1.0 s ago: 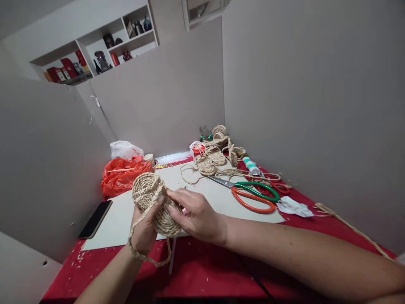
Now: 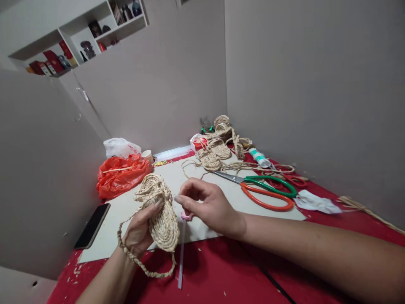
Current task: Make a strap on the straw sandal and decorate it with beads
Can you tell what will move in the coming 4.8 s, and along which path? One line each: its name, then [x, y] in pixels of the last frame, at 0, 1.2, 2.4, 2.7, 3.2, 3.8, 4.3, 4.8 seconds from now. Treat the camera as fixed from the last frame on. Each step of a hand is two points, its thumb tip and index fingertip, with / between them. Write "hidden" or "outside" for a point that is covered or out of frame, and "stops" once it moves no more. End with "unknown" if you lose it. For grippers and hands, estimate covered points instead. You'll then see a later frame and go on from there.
woven straw sandal with braided strap: [159, 212] [165, 215] [166, 215] [163, 220] [159, 223] [161, 217] [162, 219] [163, 221]
left hand: [161, 203]/[165, 201] [169, 208]/[169, 207] [168, 208]/[169, 208] [167, 210]/[172, 215] [162, 212]/[166, 215] [165, 211]/[160, 202] [167, 213]/[167, 215] [165, 215]/[166, 207]
right hand: [176, 201]/[183, 205] [172, 208]/[179, 210] [167, 211]/[182, 213] [166, 210]/[179, 222] [165, 227]/[175, 231] [168, 210]/[174, 207] [170, 209]/[178, 212] [169, 215]/[178, 213]

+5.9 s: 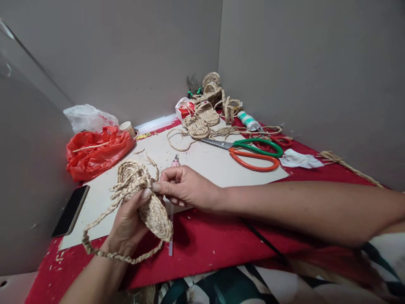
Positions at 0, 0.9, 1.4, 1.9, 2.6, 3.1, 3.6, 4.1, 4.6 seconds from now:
woven straw sandal with braided strap: [146, 201] [137, 202] [140, 202] [138, 191] [140, 188] [147, 190] [153, 193] [143, 188] [152, 190]
left hand: [152, 191]/[149, 186] [141, 194]/[140, 192] [139, 192]/[140, 187] [144, 188]/[138, 183] [147, 182]/[140, 170] [151, 187]/[151, 180] [156, 189]/[154, 186] [145, 182]/[143, 174] [156, 185]/[154, 180]
right hand: [148, 191]/[168, 194] [153, 202]/[164, 194] [162, 202]/[150, 183] [156, 190]/[147, 188] [157, 193]/[176, 203] [159, 184]/[164, 190] [164, 186]/[168, 196] [161, 185]/[157, 178] [163, 186]/[166, 192]

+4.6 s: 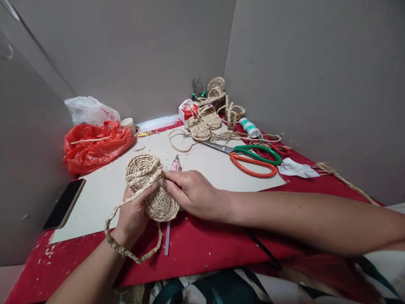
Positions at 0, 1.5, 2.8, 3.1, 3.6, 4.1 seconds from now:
woven straw sandal with braided strap: [153, 187] [149, 191] [138, 200] [107, 191] [62, 212] [85, 207]
pink hot glue gun: [177, 166] [177, 166] [177, 166] [177, 166] [188, 153] [167, 198]
left hand: [157, 183]/[155, 178] [155, 183]/[160, 177] [136, 189]/[142, 182] [107, 183]/[115, 174] [48, 198]/[89, 180] [89, 185]/[107, 171]
right hand: [164, 184]/[166, 191] [160, 182]/[170, 191] [167, 170]/[168, 175] [187, 188]/[187, 180] [189, 159]/[178, 148] [143, 233]/[163, 212]

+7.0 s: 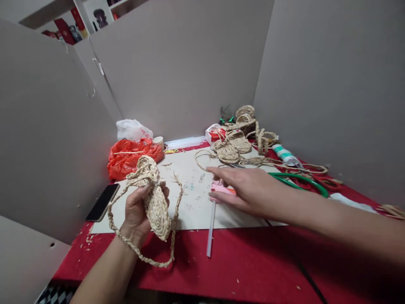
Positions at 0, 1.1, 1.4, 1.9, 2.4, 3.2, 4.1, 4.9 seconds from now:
woven straw sandal with braided strap: [154, 197] [151, 184] [153, 185] [144, 180] [154, 182] [165, 187] [167, 188] [150, 180]
left hand: [151, 187]/[153, 186] [157, 181]/[149, 169] [163, 181]/[162, 175] [147, 173]/[143, 167] [154, 175]/[151, 169] [166, 183]/[165, 178] [169, 184]/[169, 177] [136, 190]/[144, 175]
right hand: [214, 194]/[209, 176] [159, 183]/[152, 178] [155, 182]/[157, 184] [187, 158]/[187, 147] [197, 184]/[197, 185] [207, 184]/[204, 171] [225, 180]/[220, 168] unknown

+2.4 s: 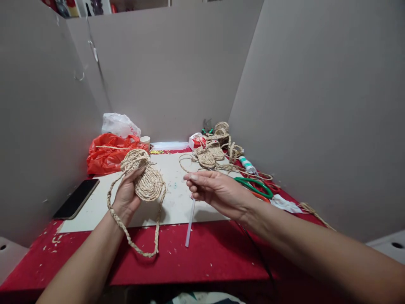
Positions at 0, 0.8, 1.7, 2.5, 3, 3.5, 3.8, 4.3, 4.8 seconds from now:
woven straw sandal with braided strap: [144, 176] [154, 182] [155, 183] [143, 172] [138, 190] [134, 216] [131, 217] [131, 217] [131, 221]
left hand: [145, 169]/[143, 163] [155, 178]/[155, 173] [158, 179]/[158, 173] [128, 181]/[136, 168] [130, 192]/[137, 180] [129, 214]/[134, 207] [123, 232]/[134, 209] [122, 212]/[130, 205] [123, 215]/[130, 211]
right hand: [188, 178]/[187, 180] [194, 180]/[191, 170] [210, 177]/[205, 168] unknown

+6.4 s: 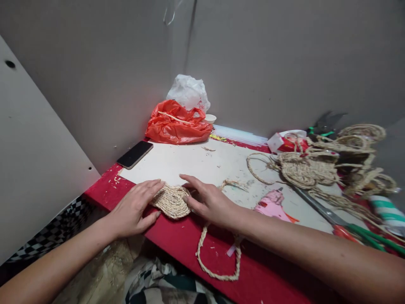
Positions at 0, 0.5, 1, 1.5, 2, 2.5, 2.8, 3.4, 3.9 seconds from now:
woven straw sandal with braided strap: [170, 201] [165, 172] [261, 167] [283, 150] [279, 174] [281, 188] [277, 174] [316, 188] [304, 186]
left hand: [153, 210]/[165, 186] [166, 172]/[170, 165] [241, 150]/[230, 144] [280, 154]/[264, 132] [283, 163]/[279, 96] [301, 158]/[280, 114] [296, 222]/[261, 206] [249, 185]/[310, 183] [221, 166]/[292, 167]
right hand: [186, 197]/[179, 177] [226, 155]/[209, 149] [388, 187]/[306, 189] [317, 159]/[291, 170] [280, 185]/[276, 193] [278, 189]/[282, 204] [297, 181]/[303, 201] [340, 190]/[296, 184] [356, 197]/[296, 180]

